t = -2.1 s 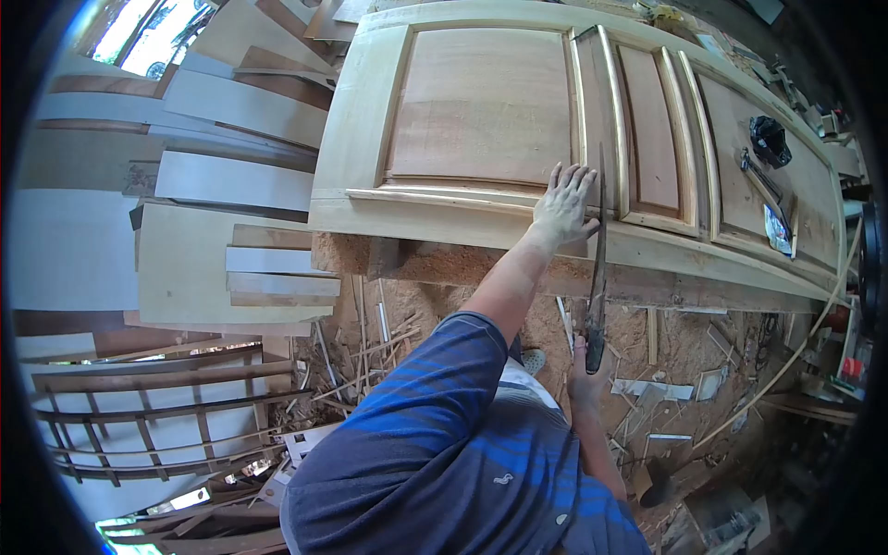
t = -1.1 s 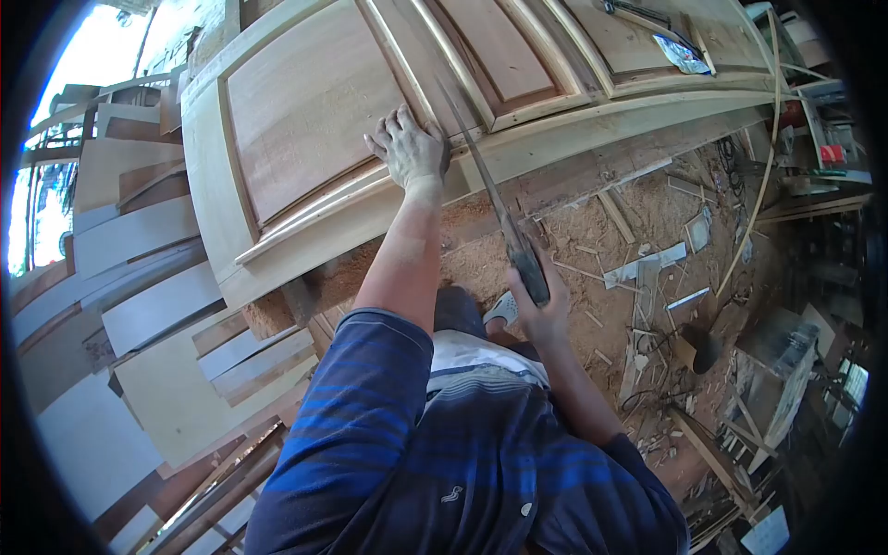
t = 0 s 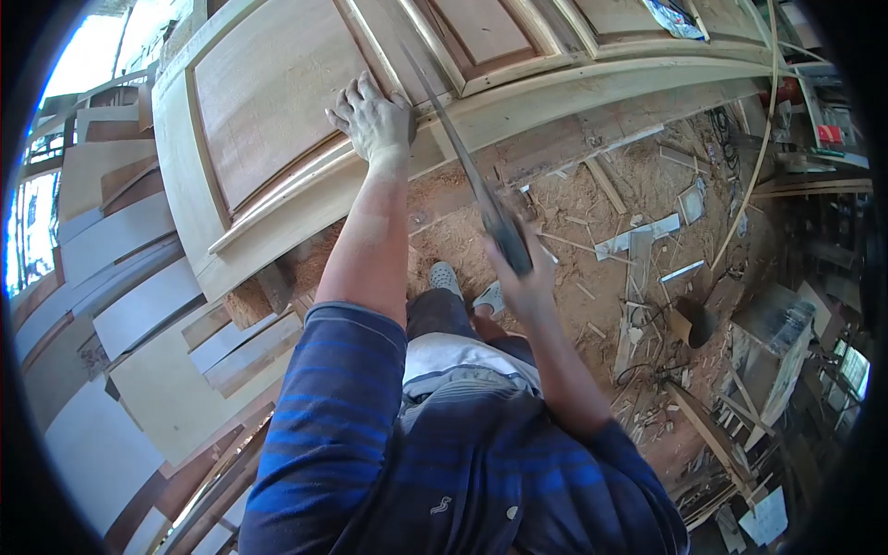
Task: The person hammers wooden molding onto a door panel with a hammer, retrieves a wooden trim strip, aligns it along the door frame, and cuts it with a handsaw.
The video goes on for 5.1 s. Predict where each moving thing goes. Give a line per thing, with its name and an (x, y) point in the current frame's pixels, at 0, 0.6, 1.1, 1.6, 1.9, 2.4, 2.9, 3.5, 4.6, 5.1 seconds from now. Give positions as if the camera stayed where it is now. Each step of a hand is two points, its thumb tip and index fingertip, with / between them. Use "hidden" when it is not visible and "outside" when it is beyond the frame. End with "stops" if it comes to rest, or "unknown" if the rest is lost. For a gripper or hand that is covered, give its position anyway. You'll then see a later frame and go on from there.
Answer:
handsaw with dark handle: (479, 187) (503, 256) (508, 261) (506, 262) (460, 150) (470, 168) (462, 161) (468, 174) (497, 151) (497, 118)
rounded wooden molding strip: (305, 182) (301, 180) (305, 180) (304, 177) (304, 181) (307, 176) (298, 182) (302, 184) (310, 159) (318, 150)
left hand: (390, 92)/(364, 75) (390, 92)/(361, 76) (389, 92)/(364, 74) (387, 92)/(364, 73) (391, 92)/(367, 74) (388, 95)/(369, 76) (389, 92)/(370, 77) (392, 92)/(373, 76) (449, 106)/(447, 96) (434, 66)/(415, 56)
right hand: (489, 246)/(506, 214) (512, 311)/(530, 271) (511, 304)/(526, 266) (507, 312)/(525, 274) (466, 195)/(485, 162) (481, 222)/(497, 186) (470, 206)/(489, 169) (479, 220)/(496, 187) (504, 204)/(524, 165) (510, 172)/(527, 138)

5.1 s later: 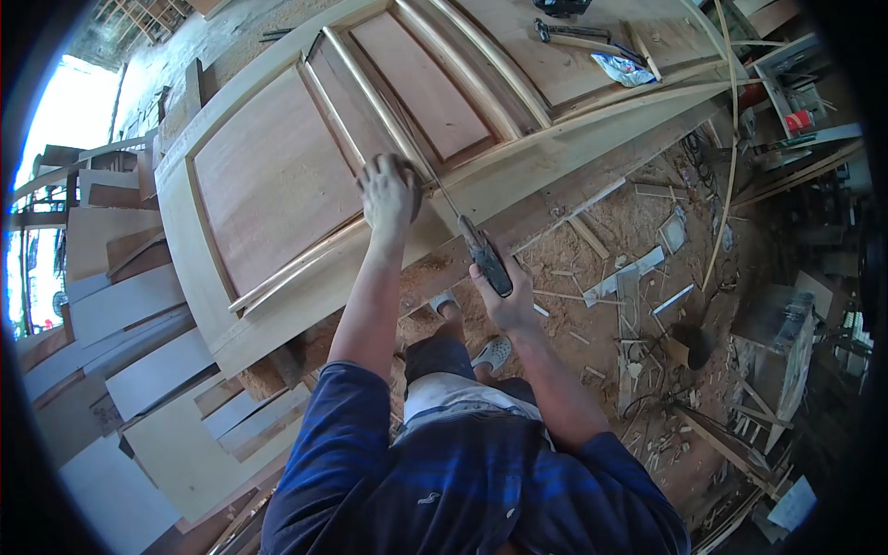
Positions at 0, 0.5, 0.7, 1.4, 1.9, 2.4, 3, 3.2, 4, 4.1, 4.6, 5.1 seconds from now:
handsaw with dark handle: (461, 222) (502, 295) (461, 219) (480, 251) (482, 255) (479, 244) (499, 283) (469, 223) (506, 295) (497, 278) (540, 314) (453, 105)
left hand: (407, 169)/(389, 160) (401, 171)/(372, 149) (403, 172)/(374, 148) (403, 173)/(367, 149) (407, 174)/(370, 148) (408, 176)/(370, 149) (405, 176)/(371, 150) (408, 177)/(373, 149) (406, 175)/(372, 150) (406, 175)/(373, 149) (410, 174)/(373, 148) (442, 180)/(393, 142)
right hand: (474, 269)/(487, 234) (511, 339)/(523, 305) (478, 274)/(490, 244) (492, 295)/(502, 264) (497, 300)/(507, 272) (493, 296)/(503, 270) (511, 325)/(521, 296) (478, 269)/(487, 242) (518, 344)/(527, 313) (511, 325)/(521, 296) (563, 392)/(576, 362) (464, 160)/(477, 128)

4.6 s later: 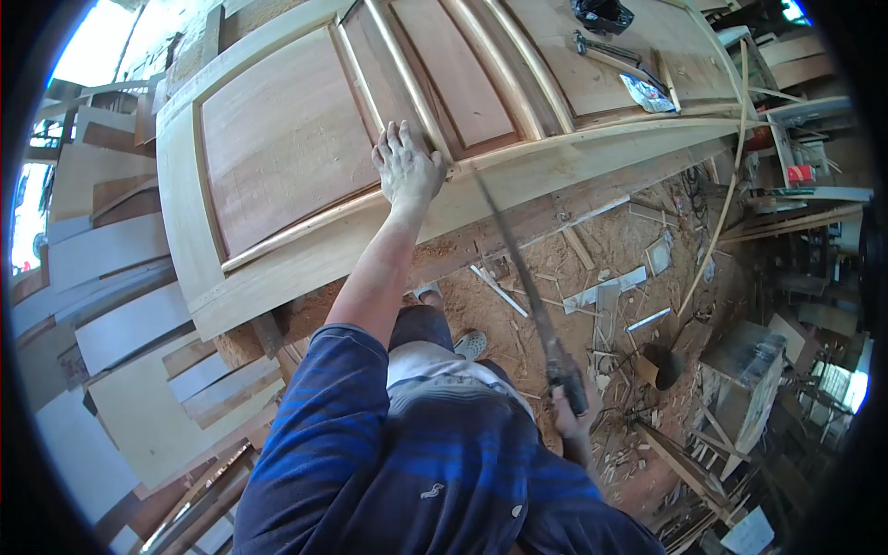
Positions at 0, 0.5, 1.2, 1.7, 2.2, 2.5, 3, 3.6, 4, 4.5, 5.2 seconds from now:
handsaw with dark handle: (538, 312) (488, 95) (469, 93) (469, 93) (469, 93) (469, 93) (469, 93) (470, 90) (534, 95) (497, 216) (494, 243)
rounded wooden molding strip: (326, 218) (327, 214) (346, 201) (375, 179) (356, 193) (328, 214) (320, 214) stops
short flat wooden stick: (669, 83) (669, 83) (669, 83) (675, 74) (556, 145) (507, 208) (473, 179) stops
left hand: (433, 154)/(400, 123) (466, 166)/(423, 120) (466, 162)/(426, 113) (458, 149)/(419, 111) (450, 156)/(432, 154) (446, 181)/(428, 172) (449, 174)/(427, 167) (452, 165)/(429, 169) (439, 157)/(428, 172) (435, 154)/(424, 171) (437, 152)/(423, 166)
right hand: (555, 390)/(569, 363) (497, 151)/(516, 123) (561, 103)/(566, 98) (680, 92)/(679, 100) (611, 174)/(604, 170) (564, 240)/(561, 225) (508, 208)/(511, 193) (503, 153)/(491, 134) (550, 168)/(558, 165) (524, 294)/(531, 300) (516, 291)/(527, 266)

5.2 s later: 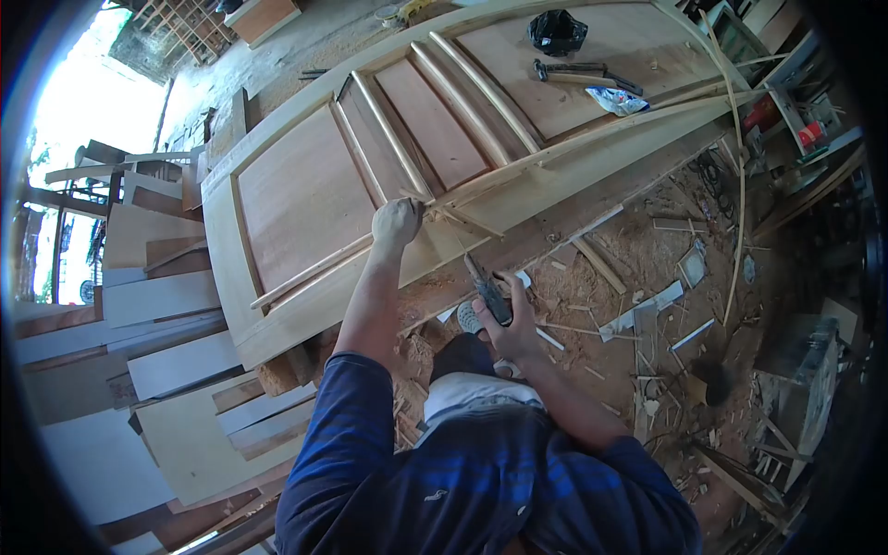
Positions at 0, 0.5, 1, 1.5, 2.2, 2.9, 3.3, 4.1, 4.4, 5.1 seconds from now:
handsaw with dark handle: (472, 266) (505, 319) (499, 311) (495, 300) (482, 277) (461, 235) (487, 254) (469, 116) stops
rounded wooden molding strip: (330, 259) (336, 259) (339, 258) (336, 261) (340, 259) (342, 256) (339, 259) (321, 251) (307, 229) (329, 127)
long thin wooden trim strip: hidden hidden hidden hidden hidden hidden (590, 136) (590, 136) (607, 139) (628, 131)
left hand: (417, 197)/(410, 211) (414, 191)/(415, 209) (416, 192)/(418, 209) (413, 192)/(417, 209) (416, 193)/(418, 209) (417, 187)/(419, 207) (415, 189)/(415, 206) (418, 200)/(412, 190) (404, 162)/(398, 154) (62, 146)/(125, 46)
right hand: (478, 301)/(493, 280) (511, 364)/(527, 329) (504, 354)/(519, 323) (499, 349)/(514, 319) (485, 318)/(499, 294) (464, 265)/(473, 251) (493, 296)/(504, 269) (466, 173)/(457, 142) (494, 211)/(481, 198) (486, 191)/(474, 162)

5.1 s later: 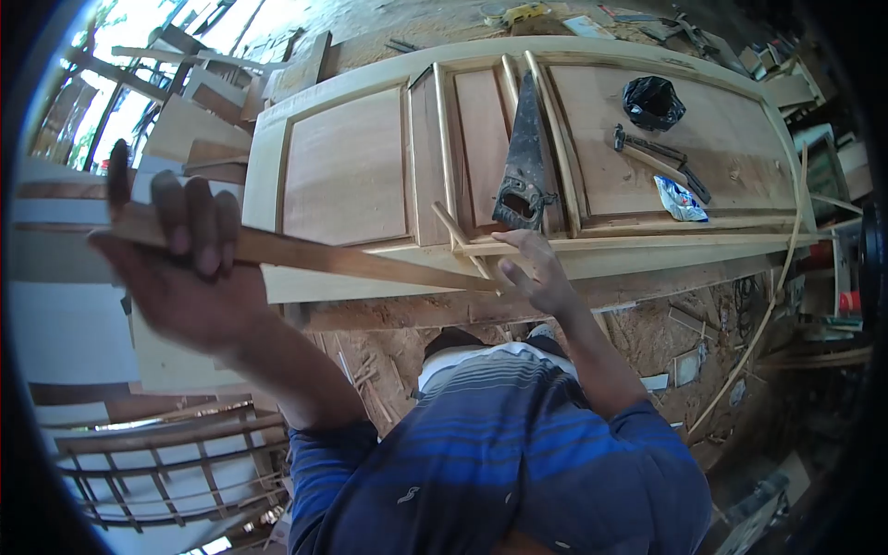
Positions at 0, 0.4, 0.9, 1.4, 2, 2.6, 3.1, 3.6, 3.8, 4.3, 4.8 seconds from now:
rounded wooden molding strip: (326, 258) (540, 268) (561, 258) (562, 246) (564, 242) (553, 241) (418, 267) (416, 289) (421, 280) (394, 273) (387, 273)
short flat wooden stick: (465, 244) (465, 244) (465, 244) (465, 244) (465, 244) (465, 244) (465, 244) (465, 245) (401, 186) (378, 201) (378, 201)
left hand: (89, 259)/(126, 141) (409, 247)/(432, 241) (465, 253)/(463, 249) (465, 259)/(459, 241) (476, 257)/(478, 243) (468, 253)/(467, 244) (334, 284)/(331, 269) (433, 234)/(445, 226) (368, 206)/(373, 199) (315, 283)/(314, 277) (317, 288)/(315, 281)
right hand: (496, 270)/(498, 238) (588, 280)/(590, 267) (632, 266)/(631, 253) (619, 255)/(616, 239) (618, 248)/(613, 230) (614, 252)/(608, 233) (470, 273)/(471, 261) (459, 294)/(462, 284) (451, 287)/(451, 276) (436, 280)/(430, 263) (431, 279)/(421, 266)

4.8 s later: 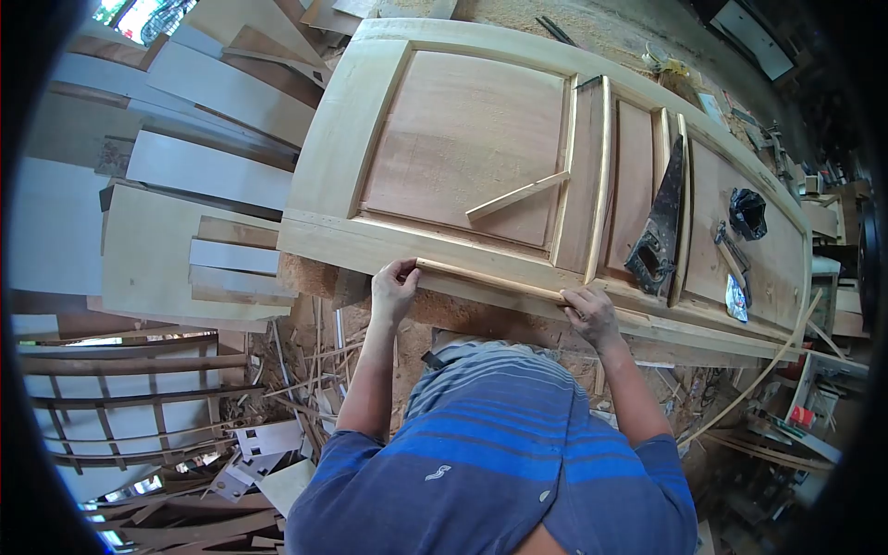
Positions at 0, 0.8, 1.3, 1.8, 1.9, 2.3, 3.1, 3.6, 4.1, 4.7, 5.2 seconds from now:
rounded wooden molding strip: (524, 289) (547, 294) (489, 283) (476, 279) (480, 278) (486, 278) (453, 271) (463, 276) (465, 277) (461, 277) (472, 271)
left hand: (417, 272)/(414, 261) (425, 270)/(428, 261) (382, 262)/(383, 243) (471, 282)/(471, 273) (470, 279)/(470, 272) (466, 281)/(470, 274) (426, 259)/(420, 238) (330, 238)/(323, 242) (325, 238)/(319, 243) (517, 297)/(523, 281) (516, 288)/(519, 272)
right hand: (567, 310)/(565, 294) (587, 316)/(589, 303) (522, 292)/(522, 290) (501, 290)/(501, 283) (535, 303)/(537, 294) (577, 307)/(578, 304) (534, 300)/(533, 287) (535, 302)/(539, 296) (537, 298)/(537, 297) (536, 297)/(535, 291) (599, 308)/(606, 292)

